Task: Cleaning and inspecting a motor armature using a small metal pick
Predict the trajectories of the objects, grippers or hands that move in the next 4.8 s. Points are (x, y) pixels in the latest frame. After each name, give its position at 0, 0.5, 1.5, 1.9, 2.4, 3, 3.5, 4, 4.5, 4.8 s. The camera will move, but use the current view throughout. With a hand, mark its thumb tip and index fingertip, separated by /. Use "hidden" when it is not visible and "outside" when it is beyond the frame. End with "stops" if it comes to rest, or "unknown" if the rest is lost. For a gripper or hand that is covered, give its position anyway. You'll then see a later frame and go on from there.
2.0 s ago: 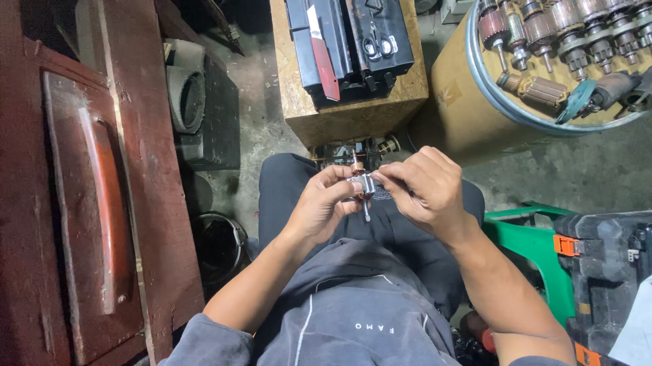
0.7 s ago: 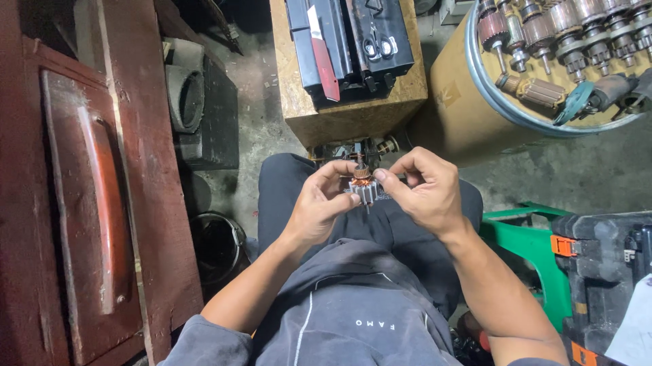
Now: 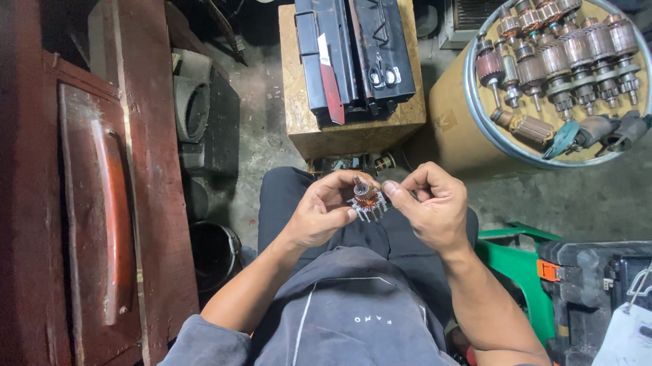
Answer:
small motor armature with copper windings: (367, 201) (364, 202) (353, 184) (356, 173) (358, 170) (364, 175) (362, 184) (366, 185) (368, 189) (370, 192)
thin wire-like metal pick: hidden hidden (377, 195) (377, 189) (379, 187) (375, 195) (369, 185) (373, 182) hidden hidden
left hand: (359, 214)/(366, 184) (356, 214)/(365, 183) (340, 193)/(360, 166) (341, 183)/(364, 161) (346, 182)/(367, 160) (352, 180)/(362, 170) (366, 180)/(361, 177) (369, 183)/(363, 178) (376, 197)/(366, 178) (370, 203)/(365, 179)
right hand: (390, 185)/(402, 193) (393, 184)/(406, 194) (385, 196)/(388, 196) (385, 196)/(381, 191) (391, 202)/(387, 198) (384, 203)/(378, 199) (376, 186)/(376, 185) (381, 178)/(380, 180) (382, 173)/(383, 175) (384, 174)/(387, 178)

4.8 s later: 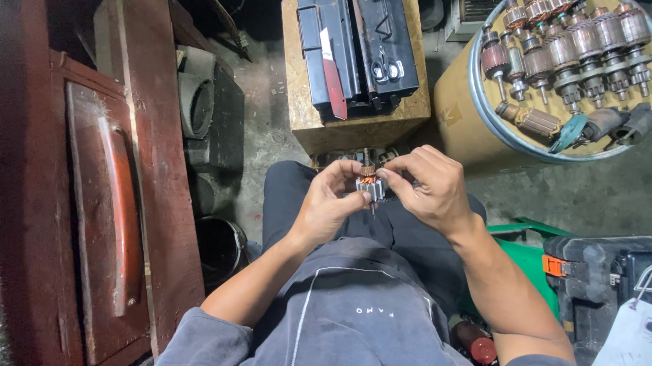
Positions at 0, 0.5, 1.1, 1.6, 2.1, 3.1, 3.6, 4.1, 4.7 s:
small motor armature with copper windings: (370, 186) (371, 188) (368, 192) (368, 191) (363, 191) (359, 170) (360, 174) (362, 179) (367, 185)
left hand: (370, 197)/(365, 173) (364, 200)/(364, 171) (362, 205)/(367, 174) (361, 205)/(366, 174) (352, 202)/(363, 171) (345, 180)/(366, 156) (357, 173)/(356, 167) (366, 178)/(360, 172) (371, 195)/(365, 171)
right hand: (383, 167)/(386, 171) (391, 169)/(400, 174) (388, 175)/(397, 183) (392, 174)/(400, 182) (389, 185)/(392, 189) (385, 189)/(380, 187) (379, 192)/(374, 186) (379, 176)/(381, 175) (382, 169)/(387, 172)

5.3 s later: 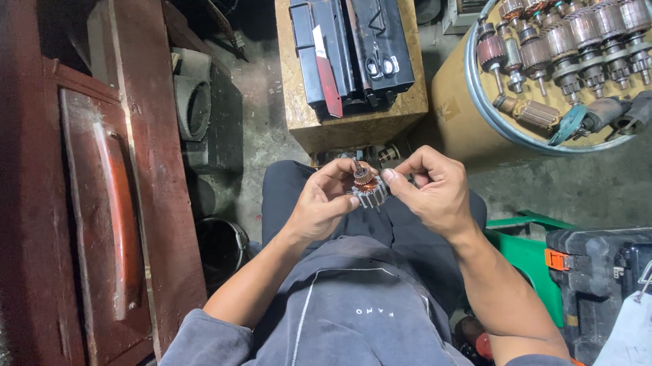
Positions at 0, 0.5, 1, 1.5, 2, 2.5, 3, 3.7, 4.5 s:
small motor armature with copper windings: (368, 188) (361, 185) (353, 168) (354, 165) (357, 173) (359, 177) (364, 182) (369, 190) (360, 184)
left hand: (364, 201)/(364, 173) (350, 195)/(359, 167) (341, 179)/(359, 156) (342, 174)/(360, 152) (354, 172)/(354, 167) (363, 176)/(357, 170) (371, 190)/(361, 170) (363, 203)/(366, 174) (349, 193)/(362, 164)
right hand: (388, 174)/(397, 177) (387, 180)/(389, 180) (384, 183)/(374, 180) (383, 189)/(377, 186) (376, 193)/(369, 185) (376, 175)/(377, 175) (378, 167)/(379, 169) (392, 176)/(393, 176) (386, 184)/(383, 182)

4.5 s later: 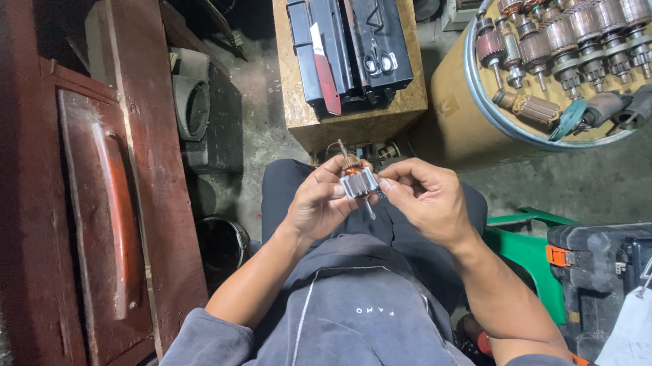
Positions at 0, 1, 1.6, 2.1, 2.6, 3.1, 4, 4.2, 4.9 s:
small motor armature with copper windings: (358, 182) (353, 162) (356, 171) (361, 177) (367, 185) (365, 188) (352, 173) stops
left hand: (346, 191)/(359, 162) (345, 166)/(352, 150) (360, 173)/(353, 165) (367, 180)/(357, 166) (368, 198)/(366, 168) (359, 200)/(360, 171) (341, 183)/(356, 155) (340, 178)/(357, 152) (351, 171)/(352, 163)
right hand: (384, 181)/(381, 180) (378, 184)/(371, 183) (373, 173)/(372, 172) (373, 163)/(375, 164) (384, 167)/(388, 170) (386, 176)/(391, 177) (381, 183)/(376, 178) (382, 184)/(374, 182) (377, 182)/(370, 185)

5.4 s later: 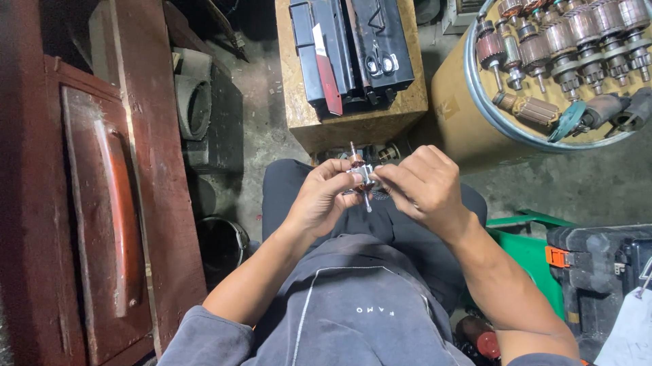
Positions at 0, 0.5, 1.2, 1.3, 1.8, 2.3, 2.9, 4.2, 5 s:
small motor armature with copper windings: (361, 175) (365, 181) (366, 187) (365, 188) (357, 180) (356, 169) (359, 172) (364, 180) (363, 184)
left hand: (364, 176)/(358, 167) (365, 193)/(359, 167) (360, 200)/(361, 170) (360, 201)/(361, 170) (347, 191)/(357, 162) (343, 180)/(357, 157) (355, 173)/(355, 166) (364, 178)/(360, 174) (369, 191)/(360, 170)
right hand: (381, 171)/(379, 171) (379, 164)/(384, 167) (386, 172)/(393, 176) (387, 174)/(393, 178) (385, 181)/(384, 181) (383, 189)/(378, 186) (381, 184)/(376, 186) (377, 167)/(380, 168) (375, 167)/(379, 170)

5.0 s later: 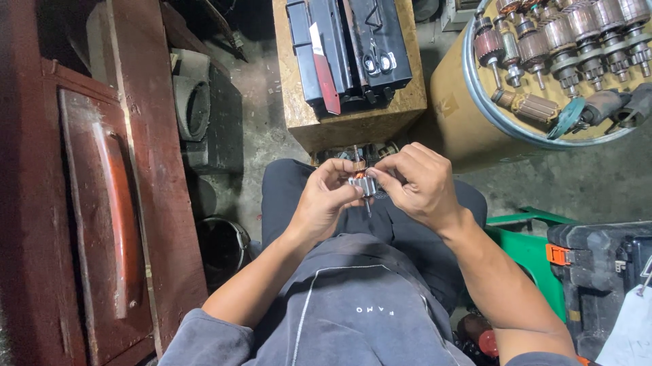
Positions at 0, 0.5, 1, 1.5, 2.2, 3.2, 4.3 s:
small motor armature with copper windings: (362, 183) (365, 186) (362, 188) (352, 177) (354, 169) (342, 162) (347, 160)
left hand: (367, 190)/(358, 169) (362, 200)/(358, 170) (355, 202)/(358, 171) (339, 189)/(354, 159) (341, 179)/(353, 154) (330, 173)/(341, 148) (340, 168)/(347, 146)
right hand: (373, 166)/(377, 169) (382, 170)/(390, 173) (384, 174)/(392, 175) (383, 184)/(380, 181) (380, 194)/(375, 193) (493, 291)/(425, 256) (372, 207)/(369, 193)

